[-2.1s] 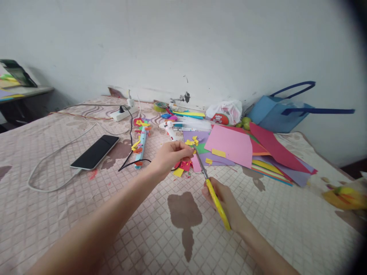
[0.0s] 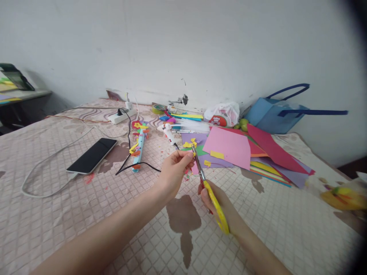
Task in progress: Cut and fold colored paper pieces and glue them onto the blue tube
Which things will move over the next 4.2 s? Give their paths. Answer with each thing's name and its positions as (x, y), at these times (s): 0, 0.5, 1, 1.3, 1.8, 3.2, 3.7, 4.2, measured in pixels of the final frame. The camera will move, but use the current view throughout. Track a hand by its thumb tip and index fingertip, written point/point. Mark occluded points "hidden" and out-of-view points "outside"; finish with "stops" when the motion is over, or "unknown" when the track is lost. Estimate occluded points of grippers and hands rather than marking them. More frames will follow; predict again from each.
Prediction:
yellow and red handled scissors: (206, 186) (208, 186) (211, 187) (211, 187) (211, 186) (227, 173) (218, 187) (215, 189)
small yellow paper piece: (194, 155) (195, 155) (195, 156) (195, 156) (194, 157) (200, 164) (195, 157) (193, 159)
left hand: (194, 154)/(192, 157) (195, 154)/(192, 158) (196, 154)/(193, 158) (196, 154)/(192, 158) (194, 155)/(190, 158) (202, 165)/(197, 166) (196, 158)/(191, 159) (194, 159)/(191, 161)
right hand: (198, 190)/(201, 197) (200, 189)/(204, 197) (202, 190)/(209, 197) (203, 190)/(210, 197) (206, 191)/(208, 199) (217, 173)/(217, 182) (206, 190)/(213, 198) (205, 194)/(213, 199)

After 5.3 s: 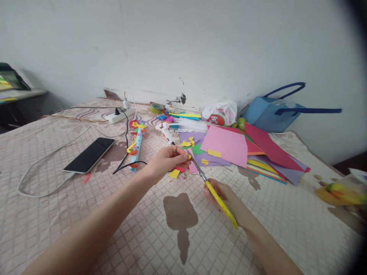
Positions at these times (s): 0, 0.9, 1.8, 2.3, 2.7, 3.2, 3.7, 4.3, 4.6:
yellow and red handled scissors: (210, 186) (236, 165) (240, 169) stops
small yellow paper piece: (189, 157) (189, 174) (194, 176) (193, 179) (194, 183) (195, 183) (194, 185) stops
left hand: (191, 157)/(188, 159) (191, 173)/(187, 175) (195, 175)/(192, 176) (197, 181)/(193, 175) (196, 185)/(193, 178) (197, 185)/(193, 179) (197, 187)/(194, 180) stops
right hand: (199, 192)/(212, 197) (237, 167)/(243, 164) (198, 172)/(198, 177) (196, 179)/(195, 182) (196, 182)/(196, 184) (196, 183)/(195, 186) (197, 185)/(195, 187) stops

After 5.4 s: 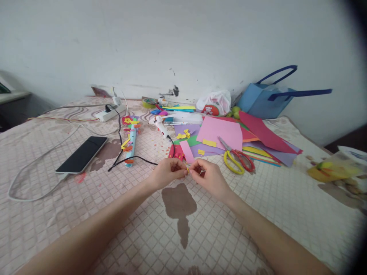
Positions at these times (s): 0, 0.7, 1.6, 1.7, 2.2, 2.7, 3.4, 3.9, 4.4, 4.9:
small yellow paper piece: (189, 170) (187, 174) (187, 175) (186, 175) (184, 179) (184, 181) (184, 183) stops
left hand: (190, 174)/(187, 173) (188, 172)/(188, 173) (190, 170)/(186, 175) (190, 171)/(185, 176) (189, 174)/(185, 180) (188, 175)/(184, 183) (186, 180)/(184, 185) (187, 179)/(185, 184) (187, 181)/(184, 186) (186, 184)/(185, 186)
right hand: (192, 171)/(191, 172) (190, 172)/(191, 174) (188, 172)/(190, 176) (186, 173)/(189, 177) (186, 178)/(187, 182) (186, 179)/(187, 183) (188, 182)/(188, 180) (188, 184)/(188, 180) (191, 183)/(186, 184) (190, 185)/(186, 188)

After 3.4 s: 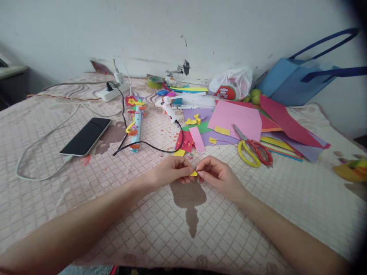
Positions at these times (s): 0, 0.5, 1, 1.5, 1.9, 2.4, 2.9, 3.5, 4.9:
right hand: (199, 173)/(199, 171) (198, 175)/(199, 170) (202, 174)/(197, 175) (201, 176)/(196, 179) (199, 175)/(198, 176) (201, 173)/(197, 174) (198, 172)/(197, 174) (197, 171)/(199, 169) (197, 168)/(198, 175)

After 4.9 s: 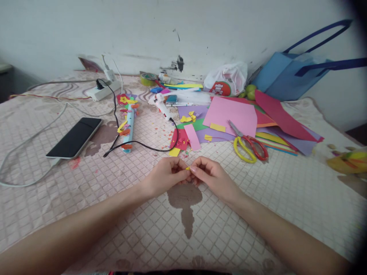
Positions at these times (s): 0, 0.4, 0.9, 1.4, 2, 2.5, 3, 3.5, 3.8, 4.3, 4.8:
small yellow paper piece: (188, 169) (189, 169) (189, 169) (191, 171) stops
left hand: (194, 173)/(189, 177) (195, 173)/(190, 177) (195, 173)/(191, 177) (192, 169)/(193, 175) (194, 175)/(193, 178) (192, 175)/(191, 173) (189, 175)/(195, 176) (190, 173)/(193, 174) (190, 174)/(194, 175) (195, 175)/(190, 173) (195, 174)/(190, 170)

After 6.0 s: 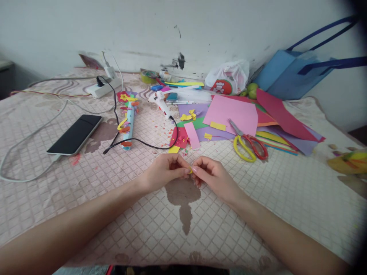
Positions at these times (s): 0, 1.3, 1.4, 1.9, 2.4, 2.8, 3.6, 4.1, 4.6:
left hand: (192, 172)/(189, 171) (193, 173)/(189, 165) (192, 174)/(190, 165) (192, 173)/(189, 165) (192, 172)/(189, 166) (193, 172)/(189, 167) (192, 171)/(189, 165) stops

